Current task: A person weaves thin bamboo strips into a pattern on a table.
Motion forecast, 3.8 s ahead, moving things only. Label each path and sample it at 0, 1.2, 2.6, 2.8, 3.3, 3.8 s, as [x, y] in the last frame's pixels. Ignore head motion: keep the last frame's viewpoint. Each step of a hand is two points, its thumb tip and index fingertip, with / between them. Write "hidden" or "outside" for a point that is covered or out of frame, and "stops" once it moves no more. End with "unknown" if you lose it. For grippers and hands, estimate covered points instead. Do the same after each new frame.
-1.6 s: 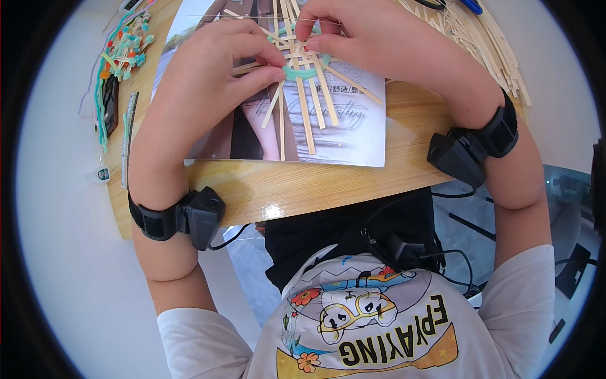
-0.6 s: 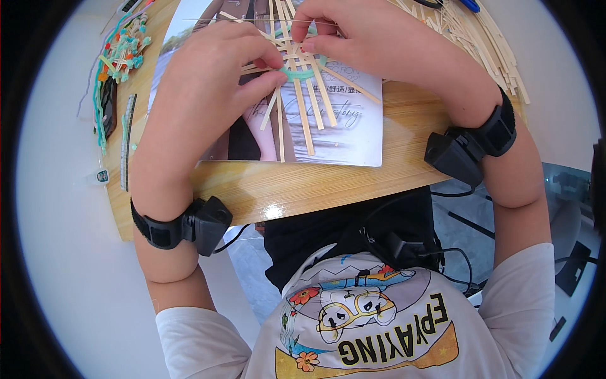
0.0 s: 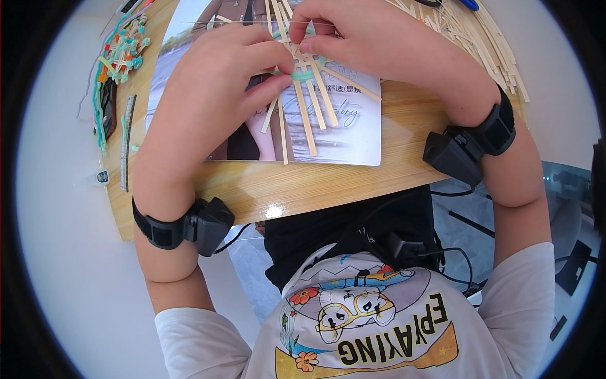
thin bamboo strip: [259, 22] [261, 22] [275, 8] [280, 2] outside outside
left hand: [279, 81]/[278, 65] [277, 80]/[279, 67] [239, 31]/[240, 19] [230, 13]/[228, 1] [224, 17]/[220, 9] [233, 16]/[222, 5]
right hand: [306, 46]/[308, 46] [306, 44]/[310, 45] [318, 5]/[316, 9] [321, 1]/[320, 7] outside outside/[329, 4]

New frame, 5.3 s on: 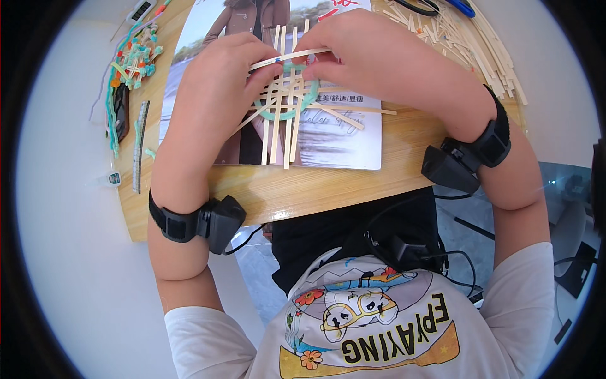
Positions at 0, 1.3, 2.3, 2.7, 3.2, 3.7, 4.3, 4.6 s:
thin bamboo strip: [286, 57] [277, 57] [280, 63] [284, 51] [287, 54] [287, 54] [286, 43] [284, 44]
left hand: [273, 69]/[269, 59] [268, 62]/[262, 58] [275, 100]/[270, 69] [278, 77]/[273, 60] [277, 71]/[270, 58] [277, 73]/[271, 57] [277, 67]/[269, 57] [274, 66]/[270, 60]
right hand: [307, 68]/[301, 51] [306, 74]/[305, 59] [314, 70]/[303, 61] [313, 60]/[316, 59] [315, 69]/[318, 65] [305, 66]/[299, 50] [314, 51]/[312, 45] [314, 52]/[313, 51]

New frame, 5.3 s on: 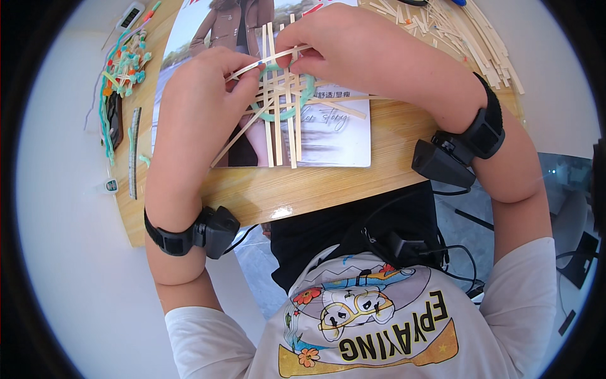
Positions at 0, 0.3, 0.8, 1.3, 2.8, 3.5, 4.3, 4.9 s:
thin bamboo strip: [267, 60] [268, 61] [268, 62] [268, 64] [280, 69] [279, 73] stops
left hand: [250, 75]/[246, 67] [250, 77]/[247, 68] [253, 78]/[252, 70] [259, 79]/[260, 72] [255, 73]/[258, 63] [269, 68]/[266, 57] [260, 73]/[260, 62] [266, 72]/[265, 62]
right hand: [292, 66]/[281, 52] [290, 65]/[281, 51] [293, 66]/[281, 52] [293, 68]/[284, 55] [295, 71]/[287, 59] [291, 70]/[286, 60] [292, 71]/[286, 60] [296, 73]/[289, 65]

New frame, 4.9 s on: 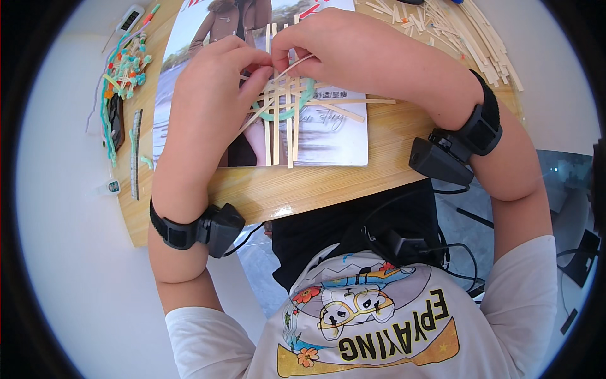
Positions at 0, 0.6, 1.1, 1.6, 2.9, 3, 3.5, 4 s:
woven bamboo piece with green yarn ring: [282, 92] [283, 93] [283, 86] [283, 87] [231, 37] [224, 32] [187, 18] [231, 6]
thin bamboo strip: [278, 76] [278, 77] [264, 10] [257, 17] hidden hidden outside outside
left hand: [265, 73]/[263, 63] [265, 73]/[264, 61] [233, 34]/[235, 24] [259, 66]/[249, 58] [205, 32]/[198, 36] [196, 32]/[189, 36] [166, 25]/[167, 28] [205, 24]/[198, 26]
right hand: [294, 74]/[288, 65] [293, 74]/[292, 67] [284, 21]/[302, 14] [299, 19]/[307, 32] outside outside [261, 23]/[257, 10] [274, 7]/[271, 2]

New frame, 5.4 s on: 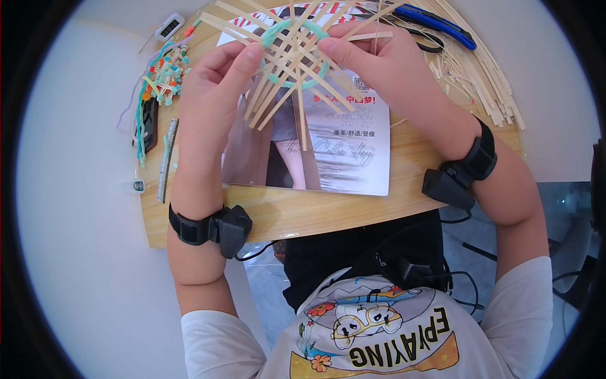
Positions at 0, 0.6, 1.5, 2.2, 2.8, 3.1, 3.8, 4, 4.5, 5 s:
woven bamboo piece with green yarn ring: [295, 53] [304, 58] [277, 41] [293, 51] [294, 51] [301, 66] [304, 66] [308, 67] [309, 57] [309, 60]
left hand: [259, 50]/[259, 46] [273, 54]/[277, 60] [255, 44]/[266, 46] [278, 55]/[281, 57] [290, 68]/[289, 67] [271, 50]/[275, 45] [260, 49]/[253, 44] [270, 57]/[261, 51] [258, 43]/[255, 35] [262, 58]/[257, 42]
right hand: [322, 49]/[314, 46] [322, 44]/[321, 48] [364, 2]/[344, 20] [321, 56]/[317, 57] [318, 58]/[318, 55] [320, 59]/[317, 60] [324, 58]/[319, 44] [326, 57]/[322, 45] [328, 47]/[326, 38] [328, 51]/[328, 41]

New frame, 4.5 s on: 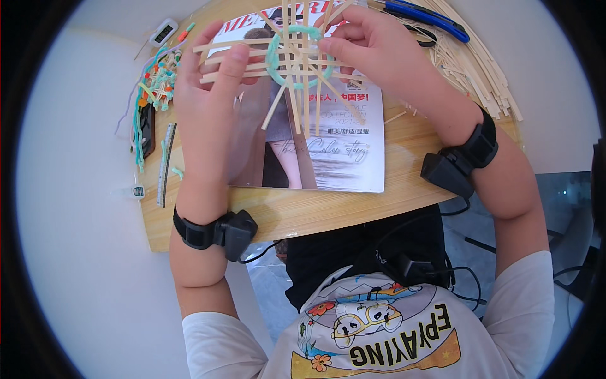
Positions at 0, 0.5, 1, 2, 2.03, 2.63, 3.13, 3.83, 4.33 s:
woven bamboo piece with green yarn ring: [300, 57] [301, 60] [299, 58] [295, 77] [299, 80] [305, 72] [306, 77] [305, 84] [303, 76]
left hand: [248, 46]/[245, 37] [254, 60]/[248, 44] [255, 55]/[246, 38] [264, 65]/[258, 53] [268, 66]/[262, 54] [277, 64]/[232, 31] [281, 69]/[245, 36] [278, 77]/[270, 60] [275, 70]/[261, 52]
right hand: [319, 46]/[318, 37] [319, 50]/[319, 40] [317, 49]/[317, 36] [302, 77]/[301, 70] [302, 79]/[299, 74] [304, 72]/[301, 66] [306, 71]/[304, 74] [304, 77]/[301, 82] [309, 59]/[299, 63]

